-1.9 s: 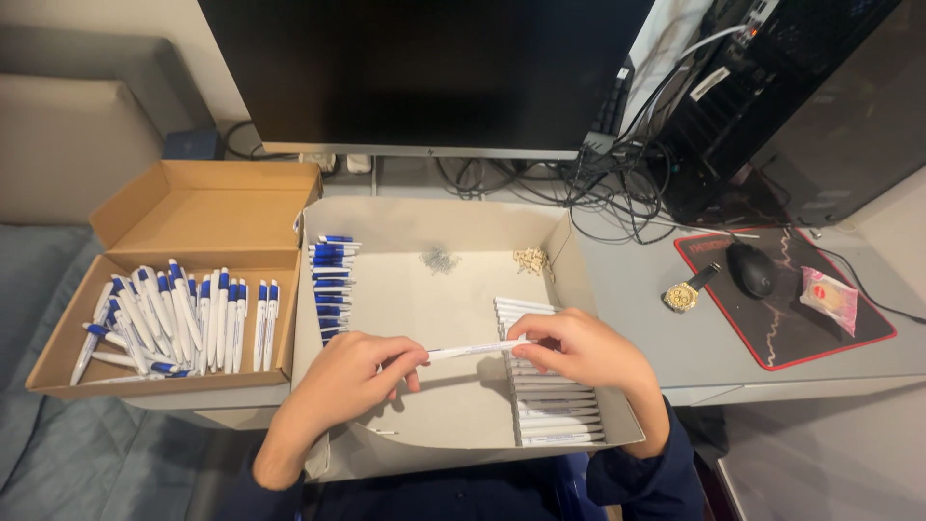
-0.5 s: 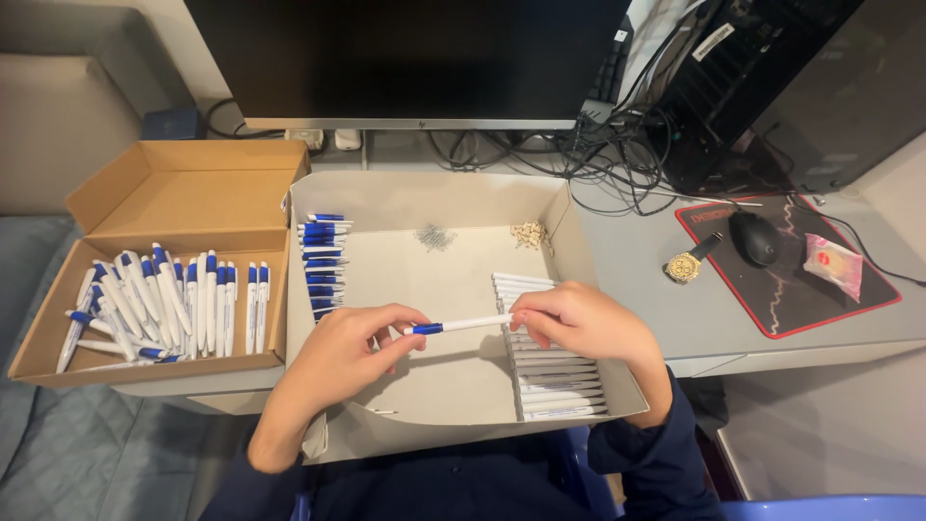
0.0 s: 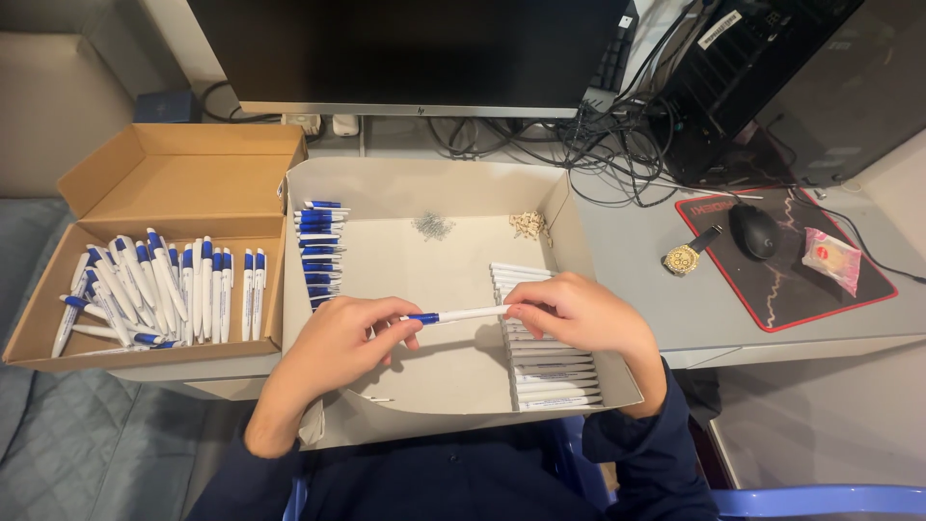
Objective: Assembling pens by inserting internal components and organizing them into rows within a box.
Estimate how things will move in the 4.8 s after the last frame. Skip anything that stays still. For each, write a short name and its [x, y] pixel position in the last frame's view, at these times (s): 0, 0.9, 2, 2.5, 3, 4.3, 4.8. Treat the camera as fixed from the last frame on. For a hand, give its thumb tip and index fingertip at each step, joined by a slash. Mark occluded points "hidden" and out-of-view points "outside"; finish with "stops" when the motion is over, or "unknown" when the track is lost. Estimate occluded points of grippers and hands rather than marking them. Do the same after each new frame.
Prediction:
left hand: [409, 326]/[425, 326] [406, 321]/[417, 342] [412, 330]/[424, 324] [408, 325]/[430, 317] [410, 340]/[422, 312] [409, 322]/[412, 348] [415, 342]/[424, 316]

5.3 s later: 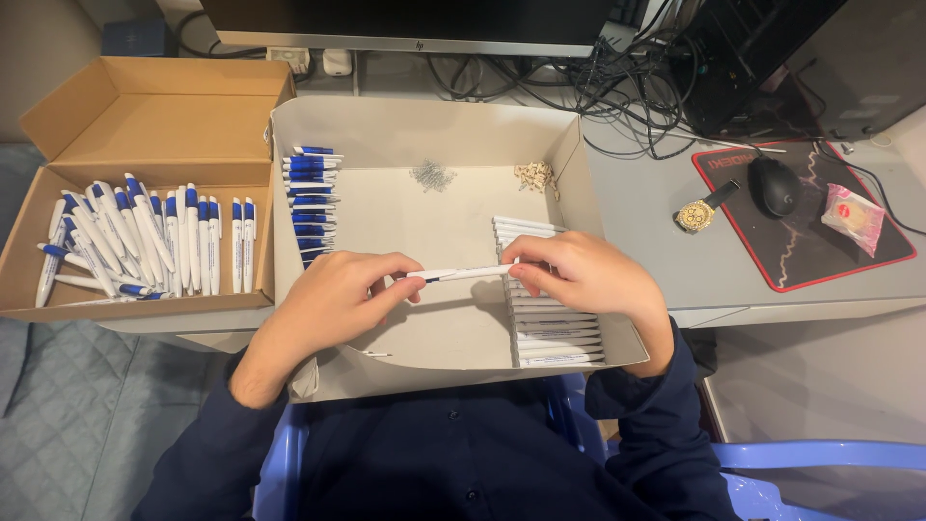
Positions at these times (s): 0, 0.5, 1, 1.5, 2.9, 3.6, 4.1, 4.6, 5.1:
white pen barrel: [476, 271] [478, 269] [483, 250] [481, 266] [484, 278] stops
blue pen cap with white clip: [422, 276] [424, 275] [407, 245] [391, 226] hidden [415, 196] [326, 196] hidden hidden
thin white ink refill: hidden hidden [441, 241] [436, 266] [439, 287] stops
left hand: [413, 280]/[421, 287] [408, 269]/[406, 303] [398, 254]/[411, 249] [390, 239]/[395, 219] [516, 131]/[521, 144] [393, 186]/[397, 187] [293, 226]/[295, 232] [292, 231]/[294, 240] [342, 242]/[339, 238]

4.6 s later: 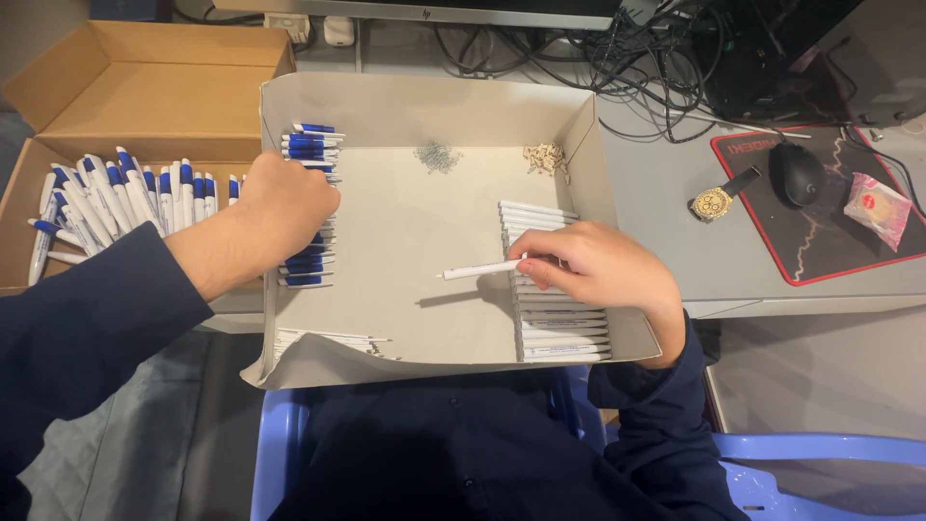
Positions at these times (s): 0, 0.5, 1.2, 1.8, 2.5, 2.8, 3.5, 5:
white pen barrel: [485, 268] [486, 268] [500, 267] [518, 264] [532, 240] [532, 242] [531, 241] [523, 263]
thin white ink refill: [440, 275] [440, 275] [458, 269] [475, 264] [443, 234] [420, 254] [352, 336] hidden
left hand: [292, 210]/[293, 220] [343, 223]/[340, 219] [444, 277]/[447, 278] [428, 273]/[452, 263] [373, 242]/[388, 236] [356, 252]/[361, 250] [296, 325]/[302, 321] [474, 280]/[489, 280]
right hand: [525, 258]/[519, 269] [527, 259]/[520, 268] [523, 264]/[517, 265] [524, 266]/[498, 258] [539, 244]/[495, 228] [540, 247]/[497, 234] [538, 246]/[495, 229] [527, 264]/[510, 260]

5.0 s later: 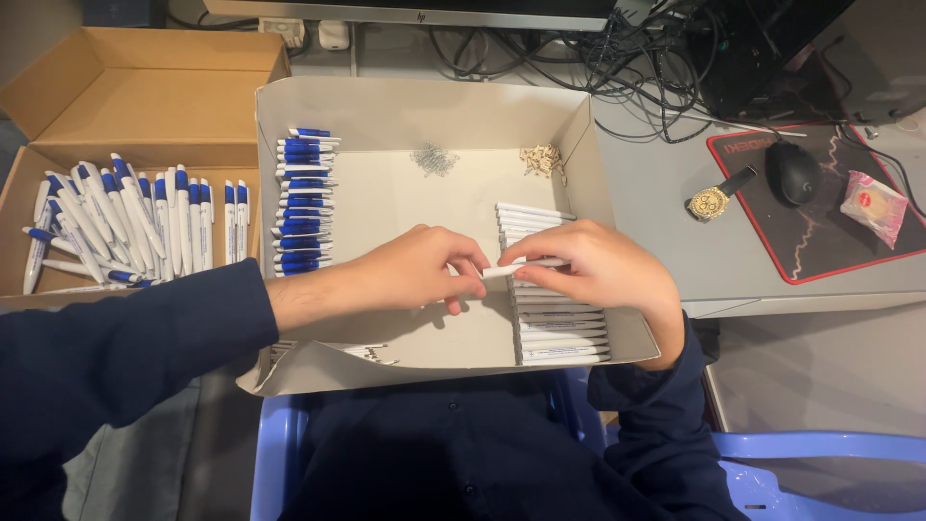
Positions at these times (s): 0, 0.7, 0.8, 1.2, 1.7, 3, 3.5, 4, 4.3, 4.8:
white pen barrel: [518, 268] [517, 276] [516, 275] [522, 275] [521, 271] [524, 259] [526, 293] [535, 327] [539, 347] [538, 359]
left hand: [469, 285]/[484, 285] [471, 290]/[473, 298] [469, 284]/[470, 292] [428, 201]/[429, 215] [407, 140]/[417, 157] [328, 121]/[281, 151] [184, 195]/[157, 200] [206, 221]/[172, 219] [208, 221]/[175, 219] [236, 226]/[204, 221]
right hand: [521, 268]/[505, 264] [515, 279]/[501, 278] [514, 278]/[501, 276] [513, 279]/[499, 274] [520, 277]/[506, 272] [524, 263]/[513, 259] [525, 302]/[522, 299] [539, 330]/[548, 326] [546, 346]/[566, 341] [553, 361]/[574, 354]

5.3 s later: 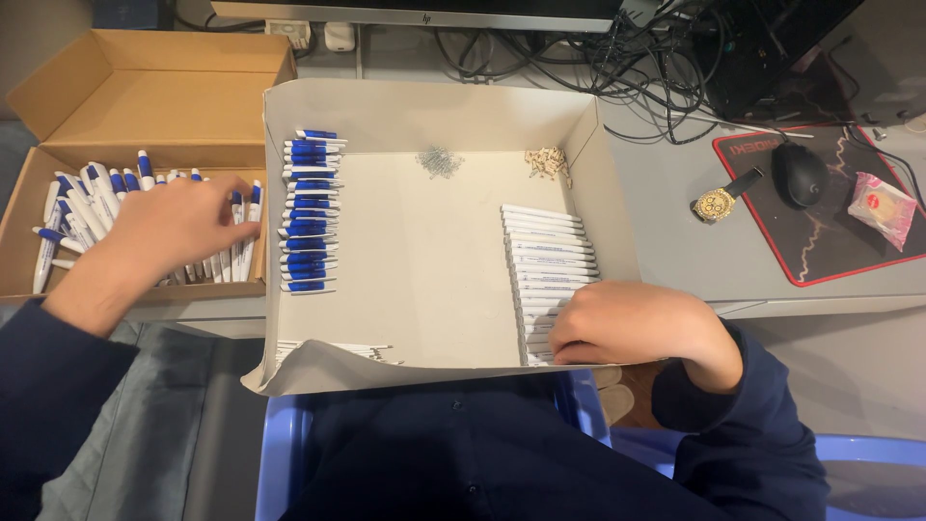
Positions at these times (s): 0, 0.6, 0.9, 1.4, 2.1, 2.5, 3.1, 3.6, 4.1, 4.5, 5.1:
white pen barrel: [547, 359] [559, 360] [567, 358] stops
white pen with blue cap: [250, 232] [253, 227] [199, 118] [412, 250] [476, 274] [467, 287] [471, 282] stops
left hand: [259, 224]/[244, 199] [253, 212]/[244, 225] [198, 126]/[187, 133] [416, 274]/[423, 259] [422, 293]/[437, 277] [399, 311]/[418, 287] [408, 296]/[428, 279] [406, 294]/[429, 284] [406, 284]/[429, 292] [406, 288]/[425, 296] [413, 287]/[422, 312]
right hand: [557, 362]/[577, 360] [545, 351]/[546, 347] [540, 315]/[534, 323] [535, 269]/[529, 276] [539, 272]/[553, 299] [536, 274]/[551, 310] [538, 270]/[552, 306] [534, 270]/[554, 303] [531, 267]/[542, 298] [528, 271]/[544, 295] [533, 275]/[525, 281]

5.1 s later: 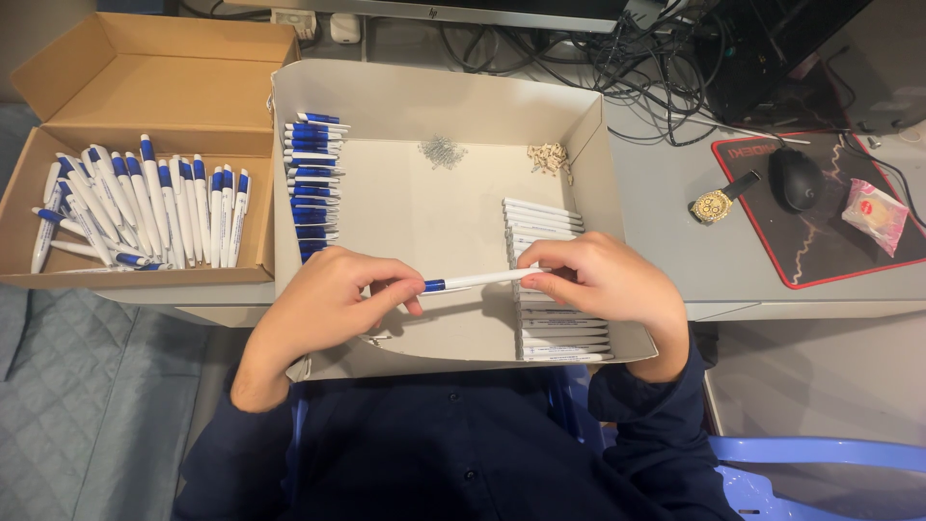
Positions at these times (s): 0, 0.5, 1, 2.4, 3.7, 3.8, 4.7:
left hand: [415, 282]/[423, 307] [416, 283]/[434, 275] [414, 291]/[428, 274] [409, 283]/[426, 284] [418, 290]/[433, 269] stops
right hand: [534, 274]/[526, 280] [533, 272]/[527, 268] [537, 258]/[540, 285] [533, 274]/[531, 273] [537, 256]/[534, 277] [536, 256]/[536, 282] [533, 269]/[530, 273]

